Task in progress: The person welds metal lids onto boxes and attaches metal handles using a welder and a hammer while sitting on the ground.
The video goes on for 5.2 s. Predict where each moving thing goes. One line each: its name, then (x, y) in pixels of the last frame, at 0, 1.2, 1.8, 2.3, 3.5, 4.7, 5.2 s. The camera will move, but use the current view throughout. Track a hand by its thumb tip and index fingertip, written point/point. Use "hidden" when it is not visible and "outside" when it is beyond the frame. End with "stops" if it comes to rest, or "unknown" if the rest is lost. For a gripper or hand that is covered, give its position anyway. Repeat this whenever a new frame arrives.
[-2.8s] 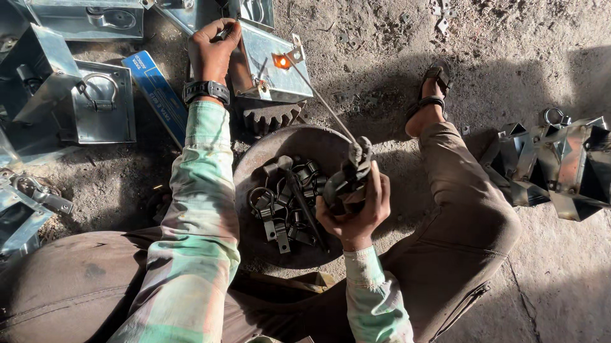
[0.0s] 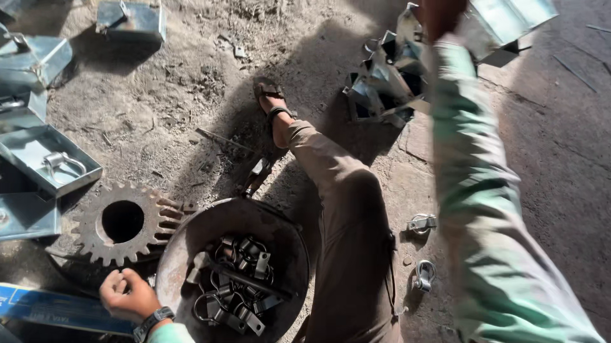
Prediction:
galvanized metal box with slotted lid: hidden (92, 225) (79, 231) (79, 231) (79, 231) (109, 213) (123, 207)
ball-peen hammer: (239, 276) (239, 276) (239, 276) (239, 276) (239, 276) (182, 255) (72, 250)
metal ring handle with strap: hidden hidden hidden (146, 242) (171, 191) (104, 192) (118, 187)
left hand: (127, 272)/(124, 274) (97, 267)/(110, 242) (50, 263)/(39, 265) (106, 235)/(126, 238) (146, 185)/(158, 190) (73, 172)/(67, 176) (85, 172)/(62, 176)

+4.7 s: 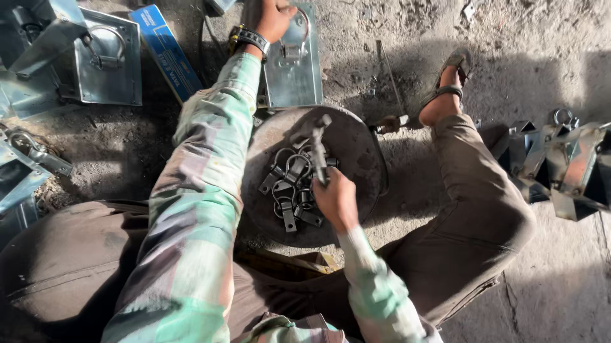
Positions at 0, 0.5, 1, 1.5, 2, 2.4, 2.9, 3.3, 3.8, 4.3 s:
galvanized metal box with slotted lid: (292, 62) (301, 67) (287, 46) (280, 37) (276, 20) (273, 25) (281, 69) (297, 69) (299, 70) (303, 59)
welding electrode holder with rod: (391, 124) (391, 124) (391, 124) (391, 124) (391, 124) (391, 124) (391, 124) (392, 136) (396, 137) (458, 191)
ball-peen hammer: (320, 155) (306, 84) (379, 78) (433, 118) (411, 113) (360, 143) (295, 178) (327, 179) stops
metal ring handle with strap: (295, 40) (303, 46) (295, 66) (277, 45) (294, 55) (287, 59) (279, 65) (291, 65) (293, 69) (298, 49)
left hand: (301, 3)/(292, 1) (302, 11)/outside (305, 71)/(289, 61) (292, 57)/(286, 42) (288, 10)/outside outside (275, 83)/(253, 96) (290, 84)/(232, 63) (279, 58)/(285, 58) (292, 40)/(298, 38)
right hand: (316, 177)/(323, 174) (322, 120)/(330, 107) (346, 118)/(360, 99) (359, 121)/(371, 104) (341, 126)/(359, 107) (316, 148)/(327, 139) (276, 188)/(284, 185) (409, 119)/(408, 122) (401, 119)/(394, 127) (375, 182)/(423, 172)

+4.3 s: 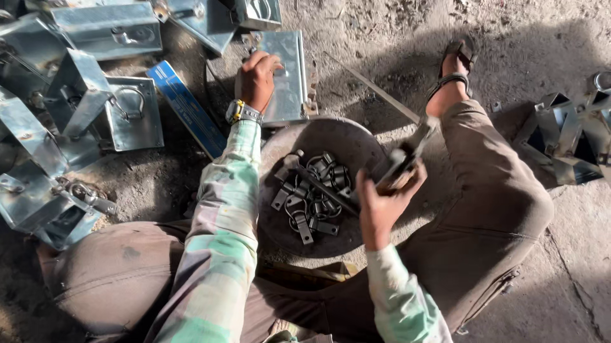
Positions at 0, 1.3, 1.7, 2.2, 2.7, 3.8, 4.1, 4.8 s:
welding electrode holder with rod: (406, 160) (379, 148) (380, 146) stops
right hand: (367, 171)/(416, 152) (336, 174)/(377, 148) (336, 174)/(377, 148) (336, 172)/(377, 146) stops

